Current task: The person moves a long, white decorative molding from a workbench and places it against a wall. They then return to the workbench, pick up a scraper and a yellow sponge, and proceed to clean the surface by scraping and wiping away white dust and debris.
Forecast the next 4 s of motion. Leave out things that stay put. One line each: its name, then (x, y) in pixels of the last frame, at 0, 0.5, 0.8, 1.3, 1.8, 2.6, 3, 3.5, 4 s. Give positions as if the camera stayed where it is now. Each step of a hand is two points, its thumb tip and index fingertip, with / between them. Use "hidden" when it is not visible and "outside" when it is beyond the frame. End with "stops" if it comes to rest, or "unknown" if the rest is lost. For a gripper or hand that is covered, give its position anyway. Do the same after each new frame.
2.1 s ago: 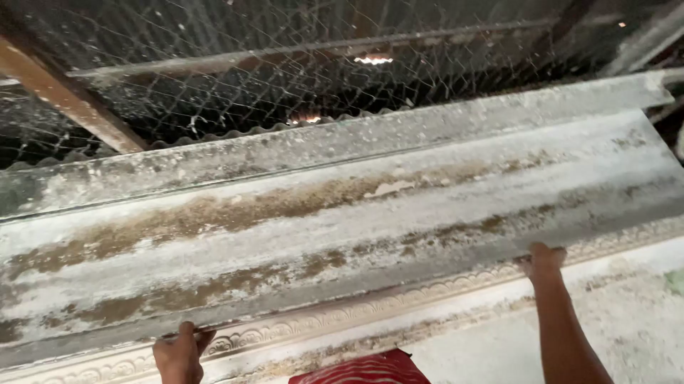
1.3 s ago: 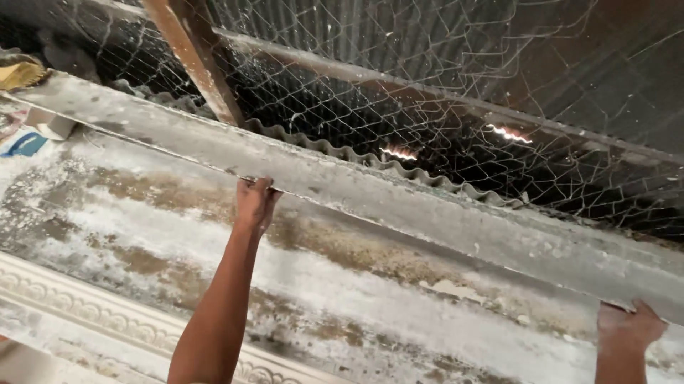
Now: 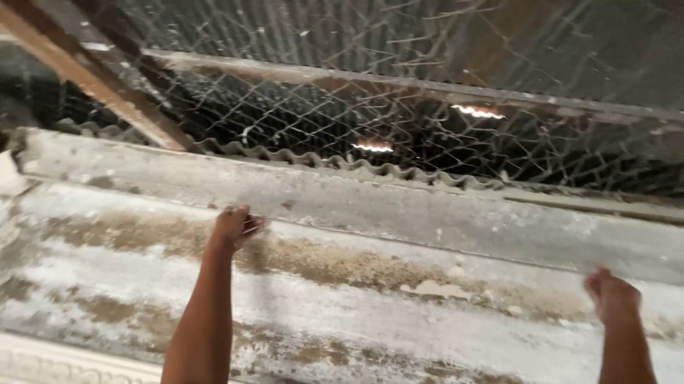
long white decorative molding: (64, 368) (64, 368) (64, 368) (64, 368) outside outside outside outside outside
left hand: (242, 206)/(246, 211) (242, 206)/(247, 212) (254, 205)/(256, 209) (249, 225)/(248, 243) (196, 367)/(170, 360) (197, 362)/(138, 362) outside outside outside
right hand: (604, 266)/(594, 270) (604, 259)/(600, 261) (606, 251)/(605, 253) (580, 309)/(573, 314) outside outside outside outside outside

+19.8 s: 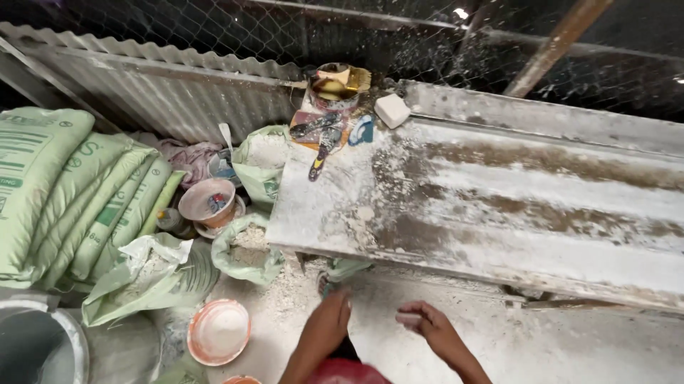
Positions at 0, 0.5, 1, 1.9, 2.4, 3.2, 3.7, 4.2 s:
scraper with yellow and black handle: (322, 156) (322, 156) (330, 168) (353, 182) (339, 187) (339, 195) stops
scraper with black handle: (314, 125) (314, 125) (314, 125) (311, 130) (335, 187) (343, 195) (338, 187) (345, 186)
left hand: (347, 302)/(346, 293) (292, 179)/(289, 176) (334, 187)/(328, 184) (322, 133)/(320, 134) (345, 221)/(334, 202) (354, 215)/(341, 200) (352, 203)/(340, 193) (357, 202)/(346, 196)
right hand: (416, 316)/(404, 308) (352, 221)/(347, 218) (338, 175)/(336, 180) (361, 195)/(359, 204) (347, 203)/(350, 215) (343, 221)/(345, 218) (346, 225)/(343, 222) (344, 228)/(344, 226)

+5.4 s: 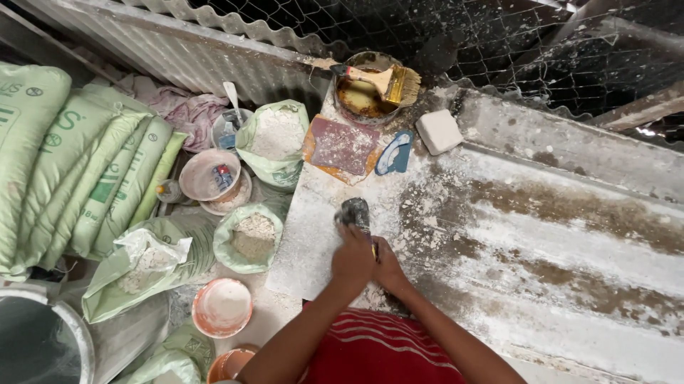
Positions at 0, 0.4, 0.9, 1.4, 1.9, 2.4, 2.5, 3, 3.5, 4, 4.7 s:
scraper with yellow and black handle: (361, 224) (358, 221) (354, 219) (377, 188) (355, 166) (371, 181) (388, 190) (424, 217) stops
scraper with black handle: (345, 226) (367, 232) (369, 223) (377, 209) (358, 172) (374, 187) (391, 196) (415, 216) stops
flat orange-yellow pad: (339, 171) (339, 171) (339, 171) (339, 171) (327, 161) (310, 199) (306, 220) (342, 235) (304, 231) (324, 208) (368, 240)
flat maroon pad: (343, 146) (343, 146) (343, 146) (343, 146) (343, 146) (343, 146) (343, 146) (343, 146) (343, 146) (339, 185) (348, 215)
left hand: (367, 247)/(352, 225) (379, 249)/(368, 234) (373, 251)/(364, 216) (351, 211)/(348, 195) (301, 148)/(298, 156) (278, 195)/(274, 203) (276, 206)/(272, 211) (332, 234)/(326, 217) (296, 234)/(285, 215) (308, 234)/(317, 212) (372, 255)/(369, 234)
right hand: (361, 258)/(367, 241) (364, 261)/(364, 239) (362, 265)/(366, 244) (372, 206)/(377, 197) (354, 183)/(364, 159) (368, 200)/(376, 184) (380, 208)/(390, 196) (378, 199)/(390, 184) (355, 188)/(376, 179) (364, 209)/(362, 199) (379, 261)/(379, 252)

